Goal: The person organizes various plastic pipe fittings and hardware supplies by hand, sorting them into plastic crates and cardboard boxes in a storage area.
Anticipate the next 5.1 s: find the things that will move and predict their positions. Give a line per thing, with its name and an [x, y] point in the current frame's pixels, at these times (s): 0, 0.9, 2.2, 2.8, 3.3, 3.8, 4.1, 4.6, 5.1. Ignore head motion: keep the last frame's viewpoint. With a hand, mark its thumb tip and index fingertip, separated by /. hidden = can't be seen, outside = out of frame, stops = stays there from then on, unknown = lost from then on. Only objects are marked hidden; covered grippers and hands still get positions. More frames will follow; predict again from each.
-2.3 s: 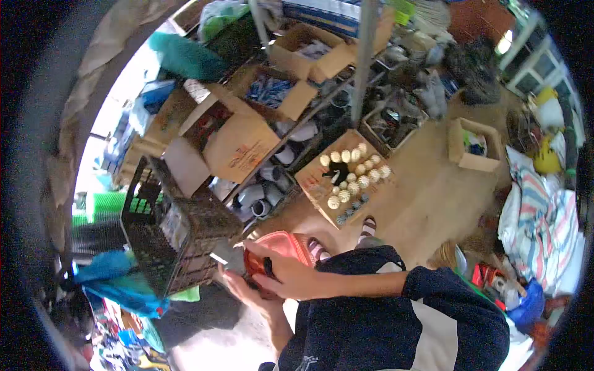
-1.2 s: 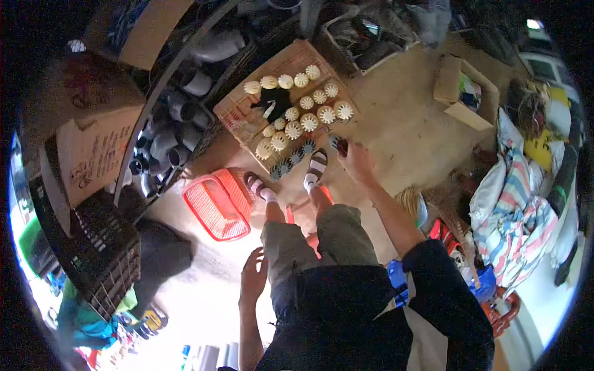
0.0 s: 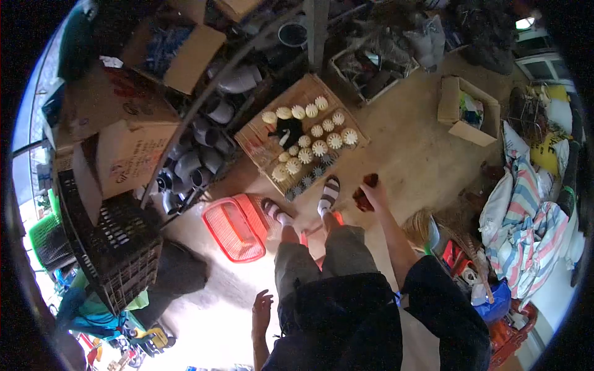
red cleaning cloth: [366, 193] [356, 237] [359, 262] [142, 298] [153, 349] [151, 352] [148, 345] [153, 359] [156, 356]
gray slotted plastic foot valve: hidden hidden [82, 221] [115, 338] [133, 324] [122, 328] [125, 328] [123, 328] [126, 340]
left hand: [267, 298]/[267, 291] [75, 271]/[74, 263] [88, 223]/[78, 219] [112, 347]/[100, 325] [137, 326]/[141, 306] [124, 336]/[127, 311] [127, 335]/[123, 311] [124, 336]/[128, 305] [116, 351]/[110, 321]
right hand: [360, 184]/[368, 182] [360, 225]/[352, 229] [371, 257]/[364, 253] [130, 291]/[123, 277] [176, 360]/[146, 350] [159, 360]/[131, 333] [151, 356]/[132, 327] [162, 361]/[128, 345] [143, 354]/[130, 328]

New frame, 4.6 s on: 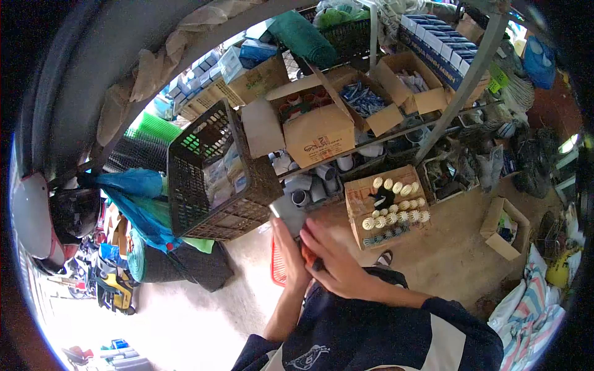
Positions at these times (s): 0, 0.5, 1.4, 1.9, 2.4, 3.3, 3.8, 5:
red cleaning cloth: [310, 253] [326, 247] [317, 241] [334, 230] [317, 246] [308, 262] [310, 229] [329, 227]
gray slotted plastic foot valve: [292, 219] [300, 224] [296, 213] [315, 223] [302, 220] [275, 225] [293, 231] [313, 228]
left hand: [279, 227]/[292, 213] [281, 225]/[283, 207] [281, 223]/[286, 203] [301, 227]/[303, 204] [300, 239]/[308, 219] [251, 222]/[279, 204] [278, 241]/[297, 219] [295, 235]/[303, 216]
right hand: [310, 262]/[303, 227] [319, 239]/[317, 218] [310, 250]/[315, 207] [324, 238]/[332, 198] [316, 247]/[316, 204] [305, 271]/[304, 234] [303, 242]/[304, 197] [322, 229]/[327, 194]

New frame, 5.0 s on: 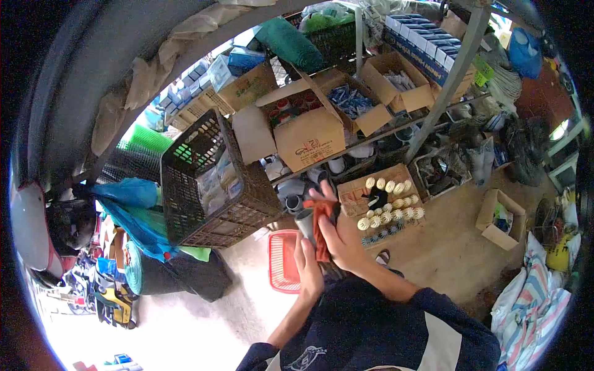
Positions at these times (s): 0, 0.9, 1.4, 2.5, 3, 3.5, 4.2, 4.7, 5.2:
red cleaning cloth: [324, 225] [310, 244] [303, 260] [310, 242] [401, 252] [435, 243] [408, 227] stops
gray slotted plastic foot valve: [308, 227] [297, 249] [274, 232] [284, 230] [359, 222] [421, 241] [407, 227] stops
left hand: [292, 236]/[298, 217] [280, 253]/[300, 230] [249, 228]/[267, 218] [294, 238]/[290, 219] [367, 211]/[373, 205] [379, 271]/[377, 265] [349, 306]/[348, 302] stops
right hand: [317, 228]/[320, 193] [302, 236]/[303, 194] [301, 273]/[296, 238] [313, 244]/[314, 232] [402, 238]/[390, 235] [432, 243]/[436, 237] [412, 228]/[409, 222] stops

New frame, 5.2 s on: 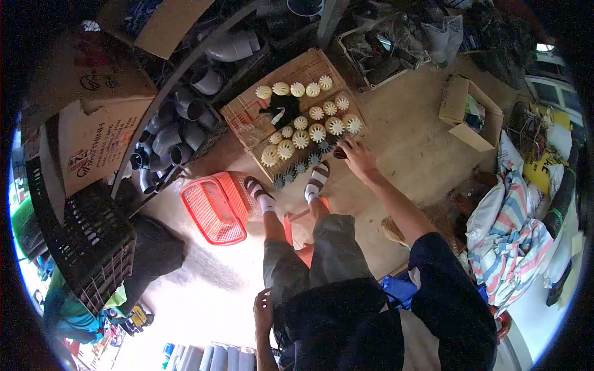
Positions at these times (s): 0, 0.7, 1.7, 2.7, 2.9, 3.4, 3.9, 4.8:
red cleaning cloth: [342, 151] [376, 195] [172, 338] [200, 321] [203, 319] [215, 310] [276, 328] [254, 299]
left hand: [268, 299]/[269, 291] [259, 296]/[259, 288] [156, 346]/[143, 330] unknown
right hand: [347, 157]/[341, 142] [370, 187]/[369, 183] [177, 340]/[173, 312] [188, 331]/[196, 299] [189, 328]/[197, 296] [205, 319]/[214, 287] [274, 339]/[292, 315] [252, 312]/[265, 287]

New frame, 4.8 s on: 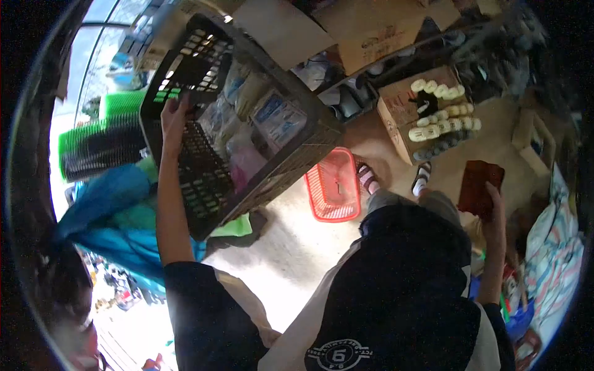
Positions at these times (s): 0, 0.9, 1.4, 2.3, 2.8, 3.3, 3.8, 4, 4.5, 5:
red cleaning cloth: [480, 188] [481, 248] [468, 230] [504, 238] [501, 233] [439, 205] [457, 217] [451, 208] [439, 228] [477, 236]
gray slotted plastic foot valve: [188, 109] [414, 230] [433, 227] [477, 228] [478, 237] [407, 199] [412, 196] [407, 183] [424, 204] [440, 227]
left hand: [186, 95]/[186, 99] [448, 237]/[438, 231] [439, 215]/[463, 231] [505, 208]/[494, 245] [505, 255]/[491, 276] [365, 173]/[394, 198] [426, 189]/[421, 176] [438, 207]/[432, 192] [429, 232]/[418, 226] [423, 230]/[424, 227]
right hand: [490, 187]/[485, 180] [461, 285]/[482, 220] [456, 246]/[463, 206] [493, 223]/[476, 245] [481, 199]/[474, 258] [434, 228]/[441, 185] [450, 197]/[426, 211] [447, 196]/[431, 184] [451, 223]/[442, 188] [454, 248]/[442, 254]

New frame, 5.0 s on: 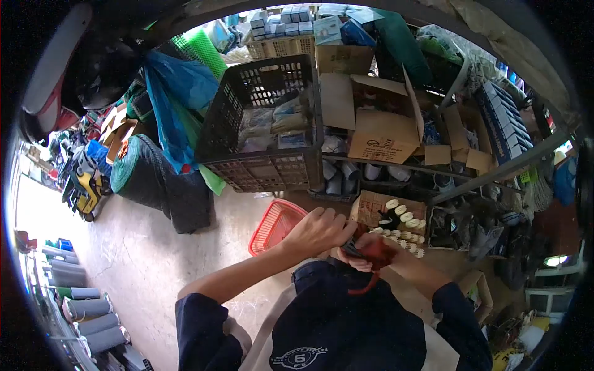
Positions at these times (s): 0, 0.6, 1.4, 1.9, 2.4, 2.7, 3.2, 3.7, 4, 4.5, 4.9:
red cleaning cloth: [371, 252] [331, 240] [398, 250] [428, 283] [422, 275] [415, 267] [415, 268] [400, 287] [398, 294] [387, 304] hidden
gray slotted plastic foot valve: [349, 245] [362, 243] [376, 240] [407, 274] [419, 269] [409, 263] stops
left hand: [338, 232]/[340, 227] [322, 247]/[323, 243] [370, 253]/[381, 243] [408, 281]/[411, 271] [367, 270]/[365, 266] [337, 290]/[331, 287] [336, 290]/[332, 288] [328, 288]/[322, 286] [322, 265]/[324, 263] [278, 97]/[279, 90] [288, 98]/[288, 90]
right hand: [353, 249]/[343, 256] [339, 246]/[339, 226] [386, 255]/[397, 243] [424, 281]/[431, 271] [423, 269]/[423, 274] [416, 260]/[416, 263] [417, 261]/[416, 265] [404, 278]/[403, 282] [400, 285]/[400, 286] [385, 298]/[388, 300] [357, 332]/[362, 337]

